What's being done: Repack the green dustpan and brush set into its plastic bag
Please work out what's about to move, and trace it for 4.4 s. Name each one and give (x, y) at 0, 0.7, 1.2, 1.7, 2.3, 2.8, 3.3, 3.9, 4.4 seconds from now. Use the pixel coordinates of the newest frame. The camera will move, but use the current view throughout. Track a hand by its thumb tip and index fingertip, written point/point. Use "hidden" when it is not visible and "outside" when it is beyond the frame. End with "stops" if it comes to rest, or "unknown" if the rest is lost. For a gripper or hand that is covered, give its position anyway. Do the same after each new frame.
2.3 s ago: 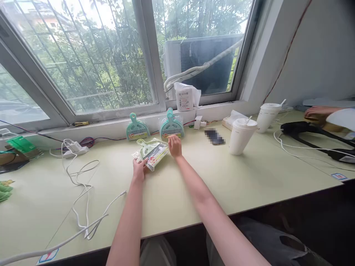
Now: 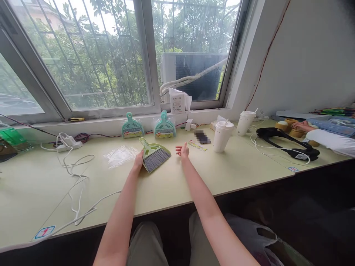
green dustpan: (154, 154) (162, 159) (154, 162) (154, 159) (154, 160) (171, 162) (171, 161) (170, 157) (171, 157)
green hand brush with grey bristles: (154, 157) (160, 161) (184, 159) (184, 159) (185, 160) (176, 158) stops
left hand: (144, 148)/(148, 152) (154, 150)/(157, 155) (144, 155)/(144, 158) (132, 150)/(139, 152) (143, 156)/(143, 156) (164, 160)/(162, 165) (157, 160)/(161, 154) (157, 161)/(162, 160) (158, 162)/(162, 163)
right hand: (185, 141)/(176, 148) (163, 147)/(164, 151) (175, 145)/(174, 146) (193, 147)/(194, 147) (178, 156)/(177, 152) (169, 155)/(168, 152) (166, 159)/(162, 154) (168, 160)/(165, 156) (168, 160)/(165, 157)

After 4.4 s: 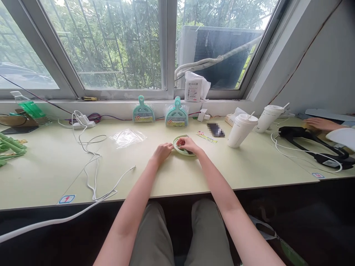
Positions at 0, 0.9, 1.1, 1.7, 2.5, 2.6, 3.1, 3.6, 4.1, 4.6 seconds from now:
green dustpan: (182, 146) (172, 138) (162, 134) (152, 132) (164, 134) (163, 134) (165, 134) (168, 136) (171, 139) (170, 143)
green hand brush with grey bristles: (184, 148) (171, 142) (161, 137) (152, 134) (163, 136) (162, 136) (164, 135) (168, 136) (170, 139) (169, 143)
clear plastic bag: (128, 137) (128, 137) (128, 137) (128, 137) (128, 137) (128, 137) (128, 137) (128, 137) (143, 142) (140, 139)
colorful paper label: (207, 137) (213, 139) (189, 139) (180, 144) (170, 141) (169, 140) (169, 138) (171, 138) (174, 140) (176, 143)
left hand: (168, 150)/(172, 151) (168, 142)/(166, 137) (156, 137)/(156, 136) (146, 136)/(146, 134) (166, 141)/(161, 133) (164, 141)/(160, 133) (163, 142)/(161, 133) (144, 137)/(144, 134) (152, 144)/(147, 141) (141, 142)/(143, 142)
right hand: (179, 149)/(177, 145) (200, 135)/(201, 132) (189, 139)/(187, 141) (178, 145)/(179, 142) (168, 141)/(171, 132) (169, 139)/(172, 131) (170, 140)/(172, 137) (175, 140)/(175, 137) (178, 142)/(177, 138) (178, 144)/(177, 140)

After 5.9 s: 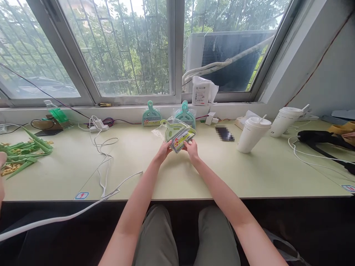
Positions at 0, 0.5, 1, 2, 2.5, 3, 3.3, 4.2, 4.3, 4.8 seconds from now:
green dustpan: (178, 134) (178, 133) (180, 132) (176, 137) (175, 137) (175, 136) (177, 134) (171, 137) (167, 139) (178, 133)
green hand brush with grey bristles: (178, 134) (178, 133) (180, 133) (176, 136) (175, 136) (176, 135) (177, 135) (172, 137) (168, 139) (178, 135)
clear plastic bag: (174, 132) (174, 132) (177, 132) (174, 135) (174, 135) (174, 133) (175, 133) (171, 137) (167, 140) (178, 133)
colorful paper label: (183, 138) (182, 137) (184, 137) (182, 139) (182, 137) (181, 135) (180, 138) (176, 141) (172, 145) (181, 137)
right hand: (183, 141)/(186, 139) (182, 140)/(186, 136) (185, 139)/(190, 133) (180, 142)/(185, 136) (179, 143)/(184, 136) (179, 141)/(184, 135) (182, 140)/(185, 136) (178, 142)/(180, 137) (176, 145)/(177, 139) (182, 140)/(185, 137)

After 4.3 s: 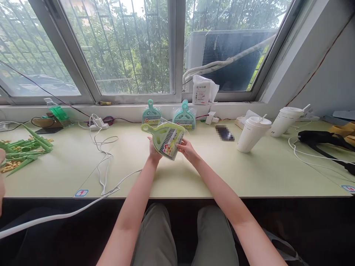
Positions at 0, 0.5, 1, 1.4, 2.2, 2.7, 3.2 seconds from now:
green dustpan: (167, 138) (178, 132) (179, 132) (179, 132) (171, 137) (176, 139) (182, 133)
green hand brush with grey bristles: (168, 138) (178, 133) (179, 133) (179, 132) (171, 138) (176, 141) (182, 134)
clear plastic bag: (167, 138) (178, 132) (179, 132) (179, 132) (170, 136) (176, 139) (182, 133)
colorful paper label: (171, 143) (181, 136) (182, 136) (182, 136) (173, 143) (176, 144) (182, 137)
left hand: (148, 134)/(166, 131) (157, 135)/(171, 134) (176, 142)/(173, 136) (176, 142)/(173, 135) (165, 142)/(167, 140) (172, 145)/(170, 138) (174, 142)/(174, 141)
right hand: (176, 144)/(176, 138) (182, 139)/(185, 136) (183, 140)/(185, 136) (183, 140)/(185, 136) (188, 137)/(185, 139) (189, 140)/(189, 136) (193, 139)/(194, 137)

